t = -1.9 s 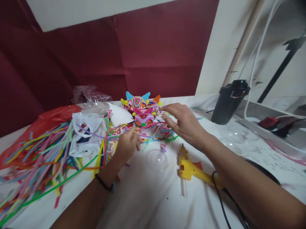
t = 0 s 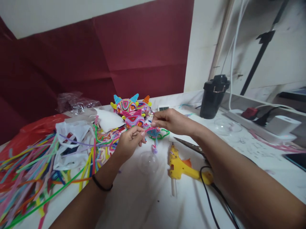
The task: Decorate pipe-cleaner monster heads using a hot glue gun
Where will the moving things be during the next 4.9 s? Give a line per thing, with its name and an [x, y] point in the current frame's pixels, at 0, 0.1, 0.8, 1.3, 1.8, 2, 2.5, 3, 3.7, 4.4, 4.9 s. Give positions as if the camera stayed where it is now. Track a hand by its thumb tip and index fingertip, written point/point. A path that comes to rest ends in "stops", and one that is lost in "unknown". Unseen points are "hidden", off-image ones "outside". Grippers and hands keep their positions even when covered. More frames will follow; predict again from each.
pink pipe cleaner: [149, 129] [148, 130] [143, 129] [141, 132] [138, 131] hidden hidden hidden hidden hidden [138, 134]
green pipe cleaner loop: [162, 134] [162, 134] [162, 134] [161, 131] [155, 128] [150, 135] [150, 138] [152, 139] [152, 141] [141, 131] [161, 121]
left hand: [145, 133]/[145, 135] [144, 133]/[144, 135] [130, 135]/[132, 135] [127, 138]/[130, 138] [133, 133]/[136, 130] [141, 136]/[144, 131] [141, 138]/[144, 143] [142, 138]/[145, 142] [141, 137]/[143, 141] [126, 130]/[129, 133] [123, 135]/[125, 132]
right hand: [151, 123]/[156, 128] [151, 126]/[155, 129] [162, 129]/[159, 131] [168, 130]/[164, 133] [154, 124]/[159, 128] [148, 132]/[154, 135] [145, 136]/[147, 137] [149, 139]/[150, 139] [145, 140]/[150, 140] [145, 138]/[151, 136] [163, 118]/[166, 116]

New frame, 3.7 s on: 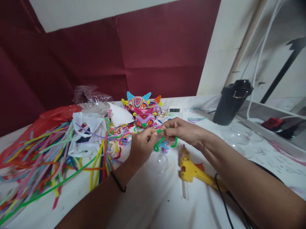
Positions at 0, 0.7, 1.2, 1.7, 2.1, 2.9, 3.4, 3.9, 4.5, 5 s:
pink pipe cleaner: hidden hidden [149, 131] [146, 133] [149, 128] [161, 131] [159, 138] [176, 165] [163, 177] [165, 164]
green pipe cleaner loop: [164, 139] [153, 128] [172, 122] [174, 122] stops
clear plastic dome: [158, 163] [158, 163] [158, 163] [158, 163] [158, 163] [158, 163] [158, 163] [155, 159] [155, 164] [153, 158]
left hand: [155, 133]/[157, 138] [140, 125]/[142, 128] [135, 130]/[137, 128] [138, 138]/[139, 140] [138, 129]/[140, 131] [145, 137]/[144, 140] [152, 138]/[153, 143] [155, 162]/[155, 145] [154, 171]/[155, 149] [151, 162]/[154, 147]
right hand: [161, 136]/[165, 137] [161, 134]/[167, 133] [176, 118]/[179, 116] [157, 131]/[153, 132] [159, 121]/[156, 121] unknown

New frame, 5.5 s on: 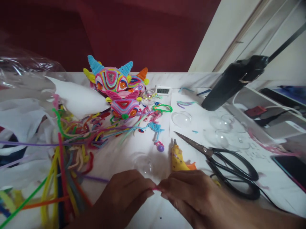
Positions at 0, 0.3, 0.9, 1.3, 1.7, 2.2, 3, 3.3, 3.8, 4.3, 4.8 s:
pink pipe cleaner: [158, 189] [162, 189] outside outside outside [229, 211] [203, 158] [200, 153] [197, 149] [196, 149] [200, 149]
left hand: [150, 190]/[155, 189] [152, 194]/[158, 196] outside/[171, 225] [169, 197]/[172, 185] [171, 178]/[162, 174] [164, 171]/[162, 170] [156, 178]/[163, 187] [162, 178]/[163, 190] [160, 175]/[166, 183] [157, 171]/[162, 180] [155, 169]/[163, 176]
right hand: [168, 194]/[159, 201] [175, 195]/[168, 204] outside outside [190, 218]/outside [182, 193]/[169, 195] [170, 182]/[167, 179] [170, 183]/[168, 179] [176, 174]/[173, 169] [175, 170]/[174, 167] [166, 186]/[171, 170]

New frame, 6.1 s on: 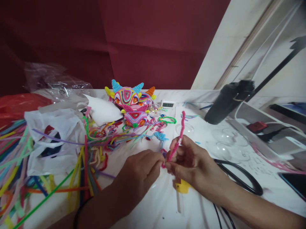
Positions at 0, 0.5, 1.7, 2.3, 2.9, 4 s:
pink pipe cleaner: [179, 141] [179, 141] [187, 141] [187, 142] [187, 144] [183, 146]
left hand: [159, 161]/[164, 167] [158, 161]/[162, 165] [160, 159]/[164, 168] [156, 163]/[159, 172] [154, 161]/[154, 171] [155, 161]/[158, 169]
right hand: [163, 170]/[174, 155] [161, 167]/[175, 155] [165, 161]/[178, 148] [161, 166]/[173, 153] [161, 162]/[169, 156] [163, 162]/[170, 153]

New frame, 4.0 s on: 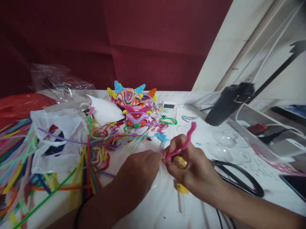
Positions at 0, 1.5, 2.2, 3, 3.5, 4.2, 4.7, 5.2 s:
pink pipe cleaner: [184, 146] [189, 139] [185, 143] [184, 142] [183, 142] [186, 141] [181, 143] [184, 141]
left hand: [157, 160]/[160, 168] [156, 153]/[158, 160] [156, 156]/[157, 162] [156, 157]/[157, 164] [154, 154]/[157, 161] [158, 153]/[157, 160] [154, 156]/[154, 166] [157, 153]/[155, 161]
right hand: [164, 161]/[172, 152] [159, 156]/[173, 143] [163, 156]/[168, 149] [165, 155]/[170, 148] [164, 153]/[171, 143] [163, 152]/[174, 144] [163, 155]/[169, 143] [161, 153]/[175, 142]

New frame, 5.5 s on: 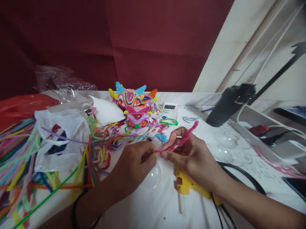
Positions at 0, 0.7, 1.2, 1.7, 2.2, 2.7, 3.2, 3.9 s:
pink pipe cleaner: [182, 142] [182, 139] [177, 143] [181, 137] [171, 143] [176, 136] [172, 138] [174, 137]
left hand: [155, 154]/[154, 162] [156, 151]/[156, 158] [153, 157]/[153, 166] [156, 150]/[157, 157] [155, 157]/[153, 169] [154, 149]/[155, 155] [152, 153]/[152, 162] [153, 149]/[152, 156]
right hand: [161, 152]/[172, 142] [158, 150]/[174, 139] [164, 155]/[167, 146] [160, 150]/[175, 139] [164, 155]/[165, 145] [158, 148]/[172, 137] [162, 152]/[166, 141] [157, 156]/[173, 137]

